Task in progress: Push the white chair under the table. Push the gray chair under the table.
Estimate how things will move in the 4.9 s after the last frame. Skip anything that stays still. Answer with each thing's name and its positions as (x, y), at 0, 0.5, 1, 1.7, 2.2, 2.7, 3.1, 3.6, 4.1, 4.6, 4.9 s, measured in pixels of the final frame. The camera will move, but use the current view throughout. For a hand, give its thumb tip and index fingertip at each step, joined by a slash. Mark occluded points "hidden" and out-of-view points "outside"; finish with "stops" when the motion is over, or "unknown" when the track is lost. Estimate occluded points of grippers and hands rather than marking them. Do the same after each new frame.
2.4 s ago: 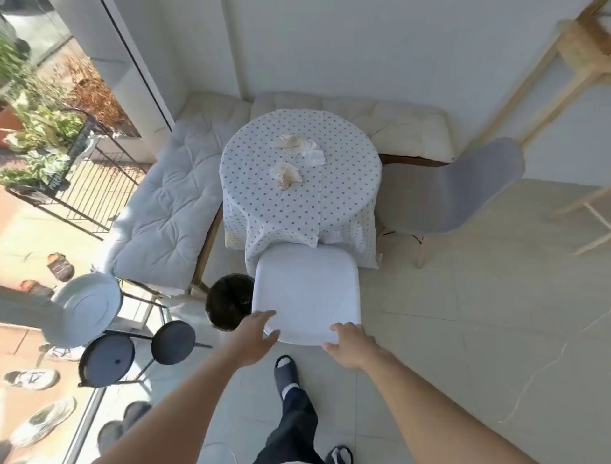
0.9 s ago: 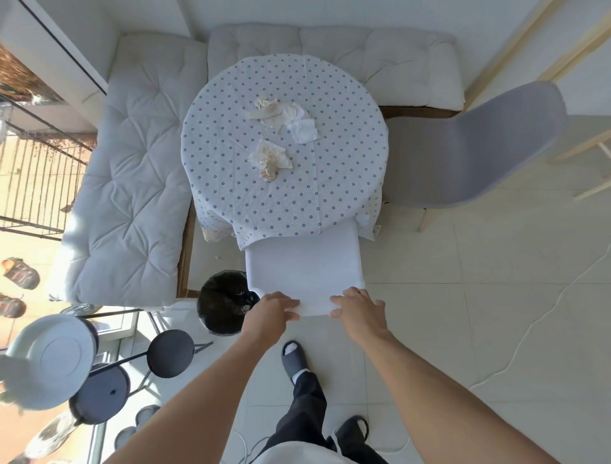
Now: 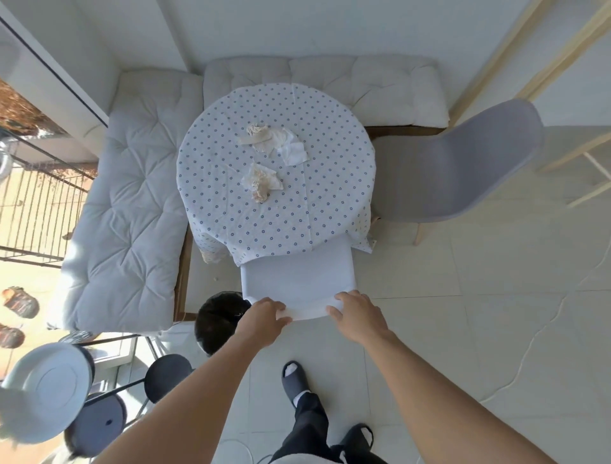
white chair: (299, 282) (333, 276) stops
gray chair: (453, 167) (453, 167) (453, 167) (453, 167) (453, 167) (453, 167) (453, 167) (453, 167) (443, 163) (430, 168) (411, 172)
left hand: (290, 313)/(285, 304) (376, 273)/(362, 262) (534, 248)/(507, 232) (573, 144)/(547, 142) (534, 110)/(511, 114) (514, 104)/(493, 113) (542, 115)/(524, 126) (554, 131)/(537, 140) (552, 126)/(531, 134) (536, 135)/(519, 135) (513, 142)/(497, 140)
right hand: (331, 305)/(338, 296) (462, 278)/(467, 265) outside outside (604, 101)/(595, 96) (545, 81)/(530, 81) (548, 94)/(532, 96) (556, 111)/(535, 114) (543, 110)/(525, 115) (533, 111)/(515, 115) (514, 113)/(499, 116)

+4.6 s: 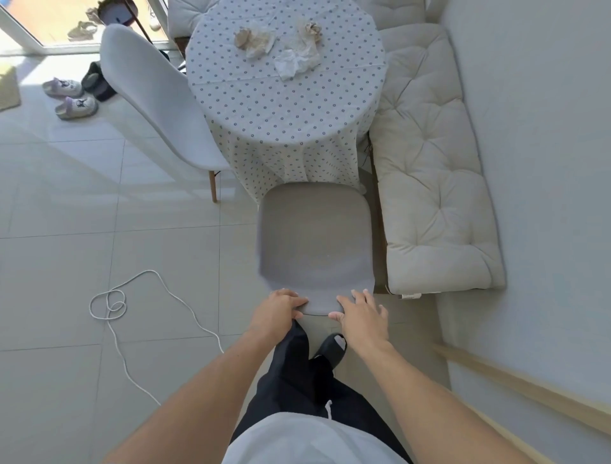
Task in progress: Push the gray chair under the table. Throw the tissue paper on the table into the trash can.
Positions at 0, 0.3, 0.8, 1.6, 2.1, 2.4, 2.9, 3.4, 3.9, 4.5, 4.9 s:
gray chair: (316, 251) (313, 232) (313, 206) (317, 184) (316, 169) (315, 169) (299, 148) stops
left hand: (298, 311)/(305, 297) (290, 282)/(299, 269) (296, 245)/(301, 233) (304, 211)/(312, 203) (301, 188)/(309, 181) (306, 190)/(306, 184) (272, 171)/(260, 158) (115, 193)/(88, 172) outside outside outside
right hand: (332, 309)/(339, 298) (328, 281)/(334, 273) (331, 243)/(335, 237) (341, 209)/(344, 203) (338, 188)/(342, 184) (337, 192)/(344, 186) (337, 174)/(357, 161) (246, 146)/(272, 115) (106, 114)/(140, 84) (57, 57)/(95, 39) (73, 7)/(109, 1)

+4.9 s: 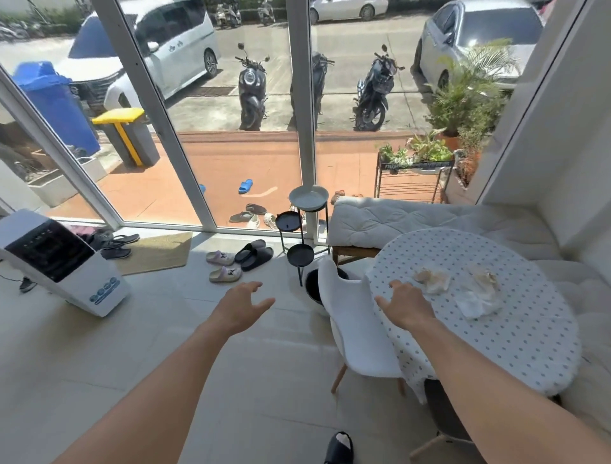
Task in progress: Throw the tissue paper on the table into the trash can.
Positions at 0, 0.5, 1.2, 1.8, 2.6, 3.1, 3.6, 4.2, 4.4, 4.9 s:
small brown-stained tissue wad: (423, 276) (423, 276) (423, 276) (423, 276) (423, 274) (410, 265) (381, 235) (323, 222) (316, 229) (312, 257)
clean white tissue: (473, 304) (473, 304) (473, 304) (473, 304) (468, 313) (460, 309) (430, 277) (350, 255) (338, 264) (327, 292)
left hand: (273, 298)/(259, 283) (290, 236)/(285, 229) (328, 207)/(333, 204) (393, 224)/(395, 226) (427, 270)/(429, 268) (413, 260)/(414, 256) (383, 229)/(383, 226) (324, 215)/(323, 213) (316, 222)/(315, 220) (314, 249)/(313, 248)
right hand: (376, 295)/(392, 286) (371, 266)/(388, 264) (379, 268)/(399, 277) (425, 273)/(438, 287) (456, 307)/(462, 307) (444, 297)/(444, 298) (412, 254)/(414, 253) (337, 231)/(337, 230) (326, 240)/(327, 240) (322, 265)/(321, 266)

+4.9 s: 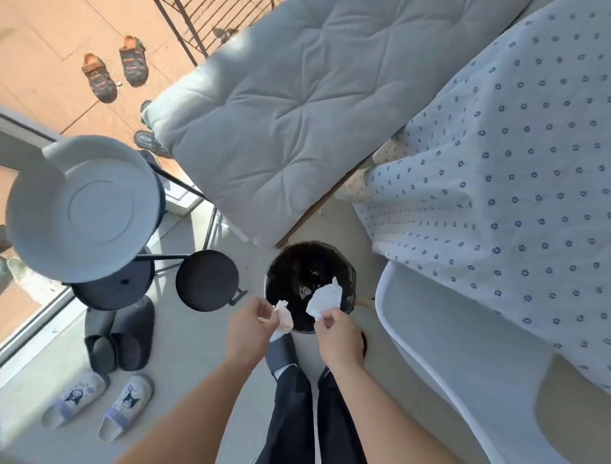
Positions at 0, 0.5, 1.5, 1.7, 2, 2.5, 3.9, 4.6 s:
small brown-stained tissue wad: (280, 320) (295, 307) hidden hidden hidden hidden hidden hidden
clean white tissue: (325, 299) (310, 305) (299, 288) stops
flat white tissue piece: outside outside outside outside outside outside (545, 214) (348, 267)
crumpled lightly stained tissue: outside outside outside outside outside outside outside (563, 316)
left hand: (276, 313)/(272, 317) (288, 310)/(282, 305) (311, 425)/(312, 385) (375, 436)/(370, 395) (543, 373)/(523, 337) outside outside (367, 290)/(360, 303)
right hand: (321, 320)/(319, 321) (321, 320)/(320, 311) (534, 450)/(523, 401) outside outside outside outside (574, 359)/(568, 360)

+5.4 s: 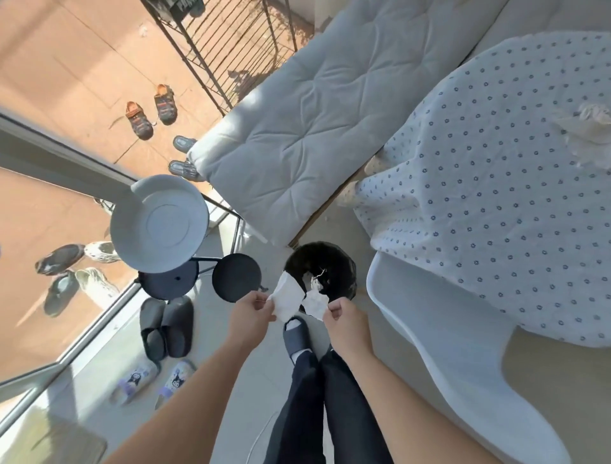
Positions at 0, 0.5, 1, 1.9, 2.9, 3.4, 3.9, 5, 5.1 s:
flat white tissue piece: (286, 296) (308, 301) (324, 280) stops
crinkled beige tissue ball: (594, 116) (594, 116) (594, 116) (594, 116) (594, 116) (594, 116) (586, 122) (438, 163) (411, 177)
thin off-white tissue: (592, 145) (592, 145) (592, 145) (592, 145) (592, 145) (592, 145) (594, 152) (566, 192) (531, 208)
left hand: (270, 299)/(271, 306) (294, 302)/(298, 305) (304, 299)/(301, 294) (306, 336)/(311, 322) (542, 169)/(542, 167) outside/(603, 95) (596, 126)/(601, 117) (458, 169)/(440, 164) (430, 185)/(409, 178)
right hand: (327, 312)/(326, 312) (322, 310)/(321, 310) (326, 303)/(329, 295) (450, 337)/(451, 318) outside outside (607, 158)/(610, 161) (556, 208)/(549, 219) (516, 219)/(512, 230)

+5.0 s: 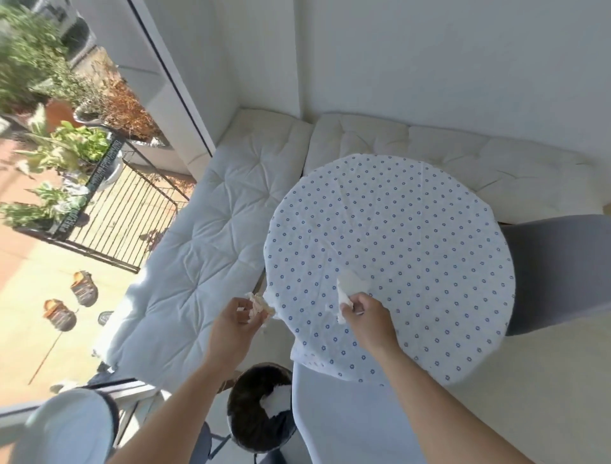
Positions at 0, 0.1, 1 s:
crinkled beige tissue ball: (258, 307) (243, 326) (209, 447)
thin off-white tissue: (349, 290) (332, 312) (237, 436)
left hand: (266, 311)/(255, 310) (251, 332)/(239, 330) (209, 449)/(204, 458)
right hand: (347, 305)/(348, 314) (325, 326)/(326, 335) (252, 443)/(252, 446)

